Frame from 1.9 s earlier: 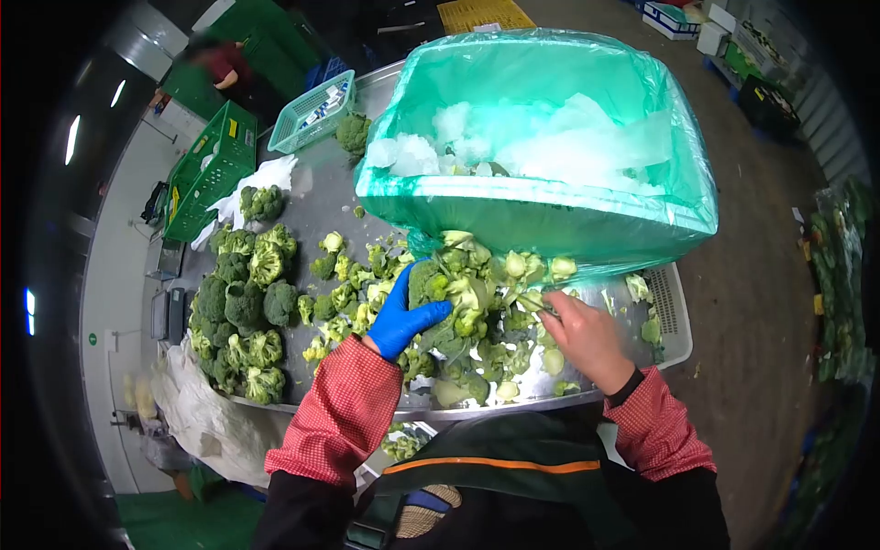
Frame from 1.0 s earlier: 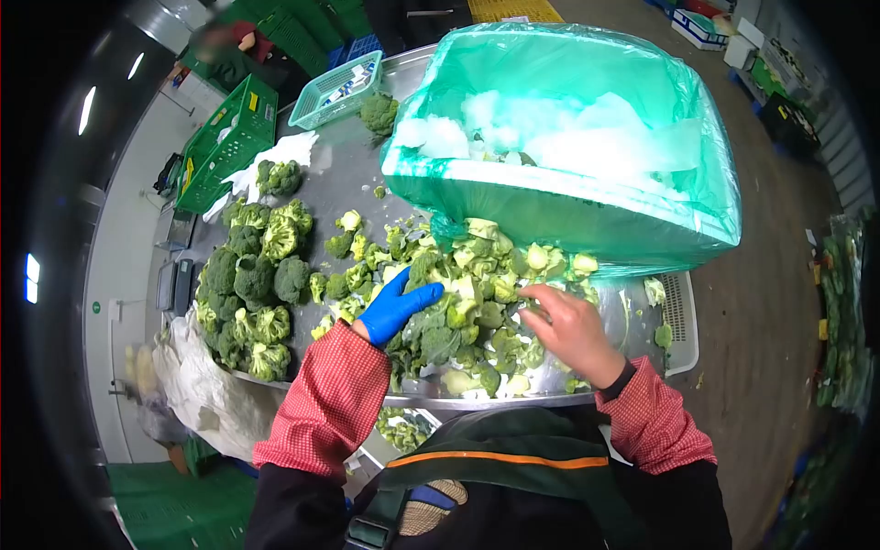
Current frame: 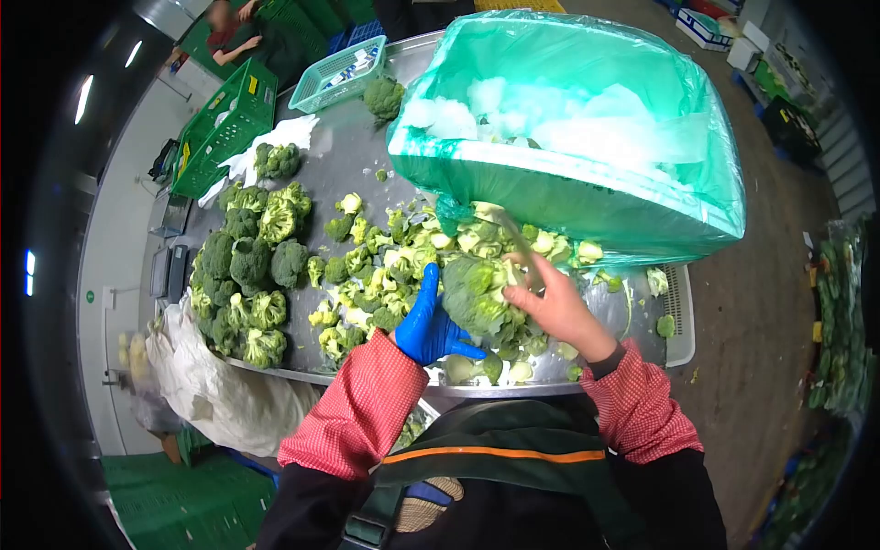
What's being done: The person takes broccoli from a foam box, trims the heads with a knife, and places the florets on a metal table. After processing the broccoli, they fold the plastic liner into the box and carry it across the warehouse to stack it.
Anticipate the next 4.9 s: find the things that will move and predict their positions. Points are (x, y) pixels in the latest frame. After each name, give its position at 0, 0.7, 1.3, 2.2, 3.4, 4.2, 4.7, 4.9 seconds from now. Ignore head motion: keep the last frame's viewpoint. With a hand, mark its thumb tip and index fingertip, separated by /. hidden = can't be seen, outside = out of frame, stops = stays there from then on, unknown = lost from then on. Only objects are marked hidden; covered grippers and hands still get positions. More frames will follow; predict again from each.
curved knife: (520, 247) (510, 295) (511, 256) (450, 257) (603, 251) (602, 256) (611, 274) (609, 277)
broccoli head: (481, 296) (450, 282) (451, 293) (294, 295) hidden hidden hidden hidden
broccoli head: hidden hidden hidden hidden (535, 153) (534, 140) (545, 135) (525, 53)
left hand: (436, 266)/(487, 276) (449, 321)/(426, 238) (421, 293)/(428, 257) (301, 300)/(281, 283) (519, 161)/(533, 122) (516, 126)/(534, 103) (541, 140)/(537, 111) (520, 44)/(502, 42)
right hand: (505, 292)/(514, 260) (546, 305)/(556, 301) (513, 292)/(523, 275) (447, 294)/(445, 287) (606, 261)/(606, 259) (598, 259)/(599, 257) (606, 278)/(608, 275) (606, 292)/(606, 288)

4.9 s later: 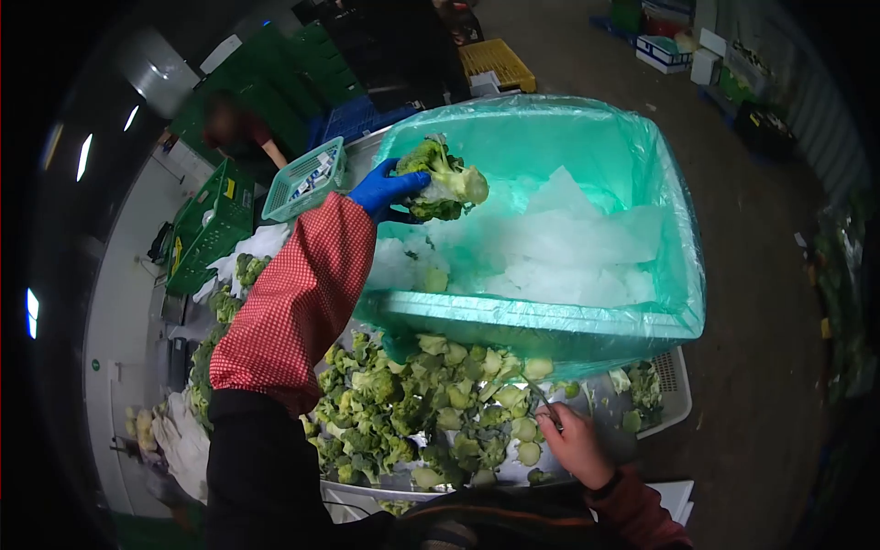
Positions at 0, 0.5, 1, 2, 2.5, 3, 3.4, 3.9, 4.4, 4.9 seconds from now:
curved knife: (546, 404) (510, 381) (435, 406) (526, 403) (465, 378) (443, 430) (475, 407) (435, 424) (476, 387) (418, 438)
broccoli head: (437, 180) (380, 359) (420, 431) (378, 412) (415, 412) (390, 420) (381, 416) (401, 417) (368, 415) (388, 436)
left hand: (426, 175)/(419, 165) (335, 349)/(380, 329) (394, 427)/(413, 404) (369, 426)/(359, 390) (426, 442)/(398, 382) (382, 423)/(383, 385) (367, 427)/(364, 383) (392, 430)/(376, 386) (365, 435)/(348, 394) (370, 440)/(378, 403)
right hand: (541, 420)/(544, 414) (508, 414)/(504, 403) (477, 409)/(480, 411) (527, 424)/(531, 416) (446, 413)/(451, 397) (487, 433)/(488, 433) (478, 417)/(485, 401) (444, 443)/(448, 426) (478, 417)/(486, 411) (410, 445)/(414, 427)

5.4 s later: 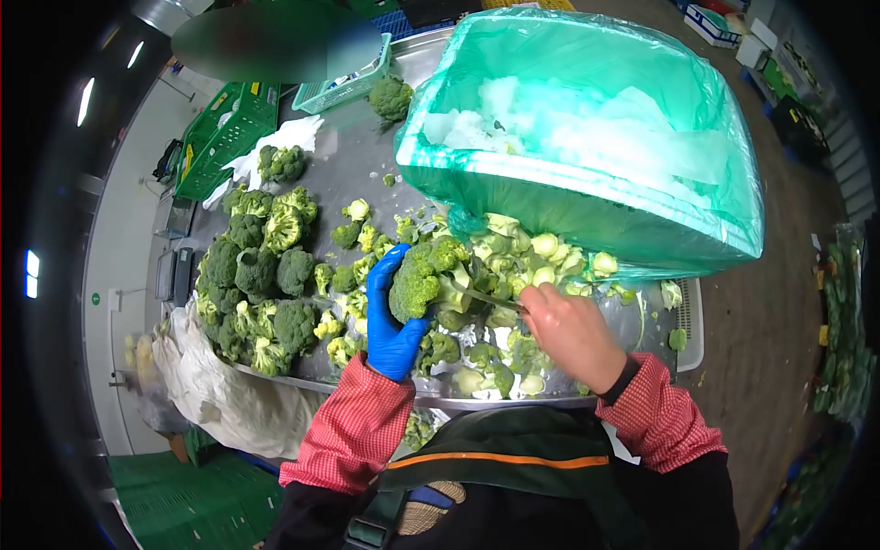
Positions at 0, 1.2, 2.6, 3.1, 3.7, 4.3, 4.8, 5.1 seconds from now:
curved knife: (490, 298) (437, 291) (508, 331) (566, 326) (623, 286) (633, 281) (629, 228) (613, 246)
broccoli head: (430, 279) (370, 304) (316, 280) hidden hidden hidden (321, 305) (321, 305)
broccoli head: hidden hidden hidden (518, 143) (539, 133) (555, 86) (568, 239) (551, 256)
left hand: (429, 310)/(394, 254) (369, 328)/(337, 284) (335, 286)/(307, 257) (509, 146)/(527, 98) (537, 146)/(542, 105) (528, 48)/(531, 70) (552, 241)/(546, 180) (511, 303)/(499, 265)
right hand: (531, 310)/(538, 306) (452, 326)/(457, 316) (511, 347)/(520, 337) (574, 340)/(578, 330) (623, 295)/(627, 285) (627, 284)/(627, 272) (595, 286)/(606, 229) (571, 293)/(589, 248)

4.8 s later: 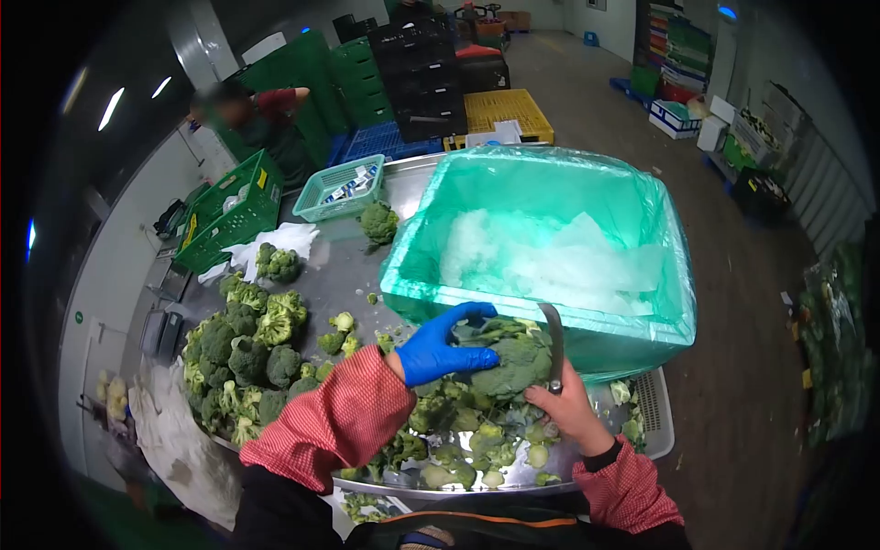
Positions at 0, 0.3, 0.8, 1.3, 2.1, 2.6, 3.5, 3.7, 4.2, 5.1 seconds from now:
curved knife: (555, 344) (549, 358) (500, 410) (507, 402) (461, 417) (452, 408) (476, 394) (496, 389) (432, 421) (461, 417)
broccoli head: (506, 356) (498, 369) (455, 394) (452, 398) (451, 426) (446, 430) (427, 412) (398, 398) (417, 414) (289, 443)
left hand: (490, 358)/(490, 312) (464, 405)/(457, 376) (430, 393)/(441, 384) (419, 394)/(438, 386) (417, 409)/(442, 407) (419, 415)/(439, 412) (422, 421)/(407, 385) (409, 411)/(381, 378) (427, 432)/(410, 393) (299, 457)/(276, 428)
right hand: (526, 389)/(540, 346) (512, 396)/(528, 361) (483, 419)/(484, 393) (514, 414)/(521, 410) (492, 420)/(494, 414) (489, 411)/(491, 410) (466, 441)/(474, 446) (479, 436)/(481, 435) (438, 431)/(446, 428) (448, 438)/(453, 429)

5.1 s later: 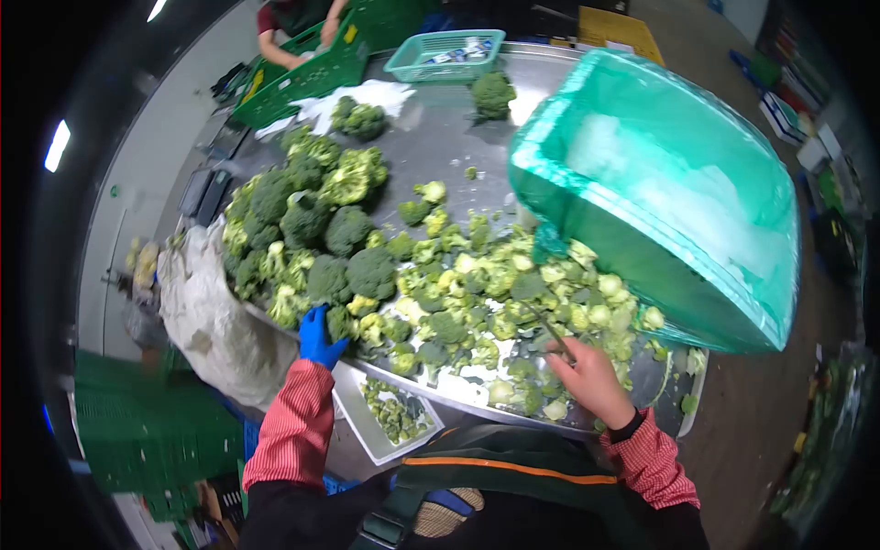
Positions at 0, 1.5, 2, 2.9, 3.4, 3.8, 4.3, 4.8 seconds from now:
curved knife: (554, 335) (586, 382) (550, 366) (527, 361) stops
white foam box: (657, 199) (657, 199) (657, 199) (676, 198) (696, 214) (769, 275) (766, 247) (756, 216)
green plastic liner: (667, 179) (653, 183) (679, 197) (671, 169) (700, 189) (788, 265) (762, 218) (782, 197)
left hand: (345, 341)/(326, 304) (521, 74)/(533, 85) (745, 113)/(726, 107) (554, 212)/(514, 202) (596, 203)/(597, 210) (671, 68)/(680, 77) outside outside
right hand: (551, 362)/(555, 351) (582, 393)/(588, 377) (558, 397)/(571, 378) (745, 346)/(784, 341) (767, 355)/(771, 347) (844, 327)/(841, 326) (790, 339)/(796, 340) (786, 315)/(792, 303)

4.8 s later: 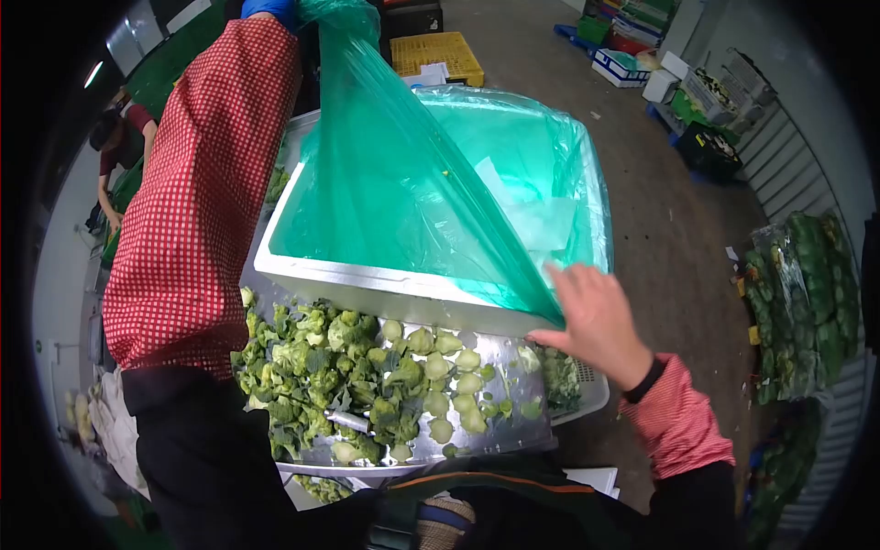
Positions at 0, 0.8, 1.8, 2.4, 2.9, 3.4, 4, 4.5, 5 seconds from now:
white foam box: (433, 220) (437, 211) (477, 220) (572, 225) (680, 302) (710, 277) (711, 207) (690, 121) (655, 77)
green plastic liner: (433, 186) (464, 149) (508, 189) (664, 221) (699, 286) (719, 264) (728, 192) (695, 111) (664, 63)
left hand: outside (260, 196)/(275, 205) (319, 239)/(312, 237) (419, 156)/(406, 140) (622, 296)/(605, 288) (664, 282)/(652, 276) (673, 214)/(659, 211) (656, 113)/(647, 111) (625, 73)/(616, 71)
right hand: (561, 292)/(561, 276) (468, 90)/(449, 45) (599, 203)/(604, 195) (656, 290)/(657, 284) (730, 334)/(729, 323) (751, 314)/(749, 306) (746, 230)/(747, 229) (729, 156)/(727, 154) (688, 95)/(688, 94)

